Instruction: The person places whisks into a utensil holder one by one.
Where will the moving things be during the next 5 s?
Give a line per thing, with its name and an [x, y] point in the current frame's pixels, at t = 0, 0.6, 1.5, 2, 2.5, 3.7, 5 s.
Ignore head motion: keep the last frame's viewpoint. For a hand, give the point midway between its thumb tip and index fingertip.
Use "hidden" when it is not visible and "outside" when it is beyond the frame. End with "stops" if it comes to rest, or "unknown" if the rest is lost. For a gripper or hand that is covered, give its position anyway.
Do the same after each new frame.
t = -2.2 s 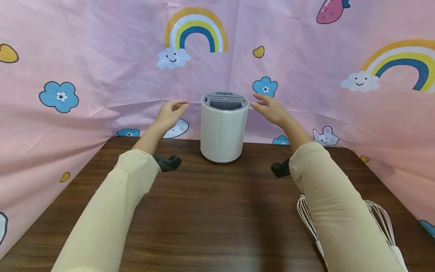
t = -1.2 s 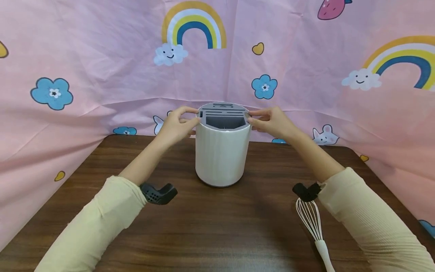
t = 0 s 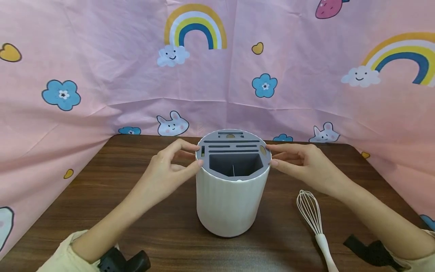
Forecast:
white whisk: [319, 230] [319, 230] [319, 230] [316, 231] [315, 215] [236, 118] [203, 150]
right hand: [263, 155] [305, 201] [325, 253] [319, 256] [314, 238] [240, 161] [210, 169]

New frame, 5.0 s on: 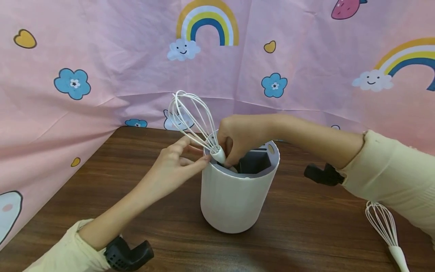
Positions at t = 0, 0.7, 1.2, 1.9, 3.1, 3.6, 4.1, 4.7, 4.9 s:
white whisk: [213, 147] [227, 152] [241, 157] stops
white whisk: [392, 242] [392, 242] [392, 242] [392, 242] [392, 242] hidden hidden [371, 207] [342, 186]
right hand: [220, 166] [230, 159] [258, 153] [324, 166] unknown

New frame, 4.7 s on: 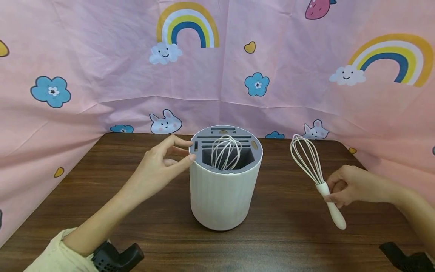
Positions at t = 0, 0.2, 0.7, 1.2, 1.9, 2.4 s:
white whisk: [320, 182] [304, 170] [257, 130] [231, 108] [232, 126] [236, 133]
right hand: [319, 200] [302, 190] [258, 160] [234, 138] [231, 147] [233, 149]

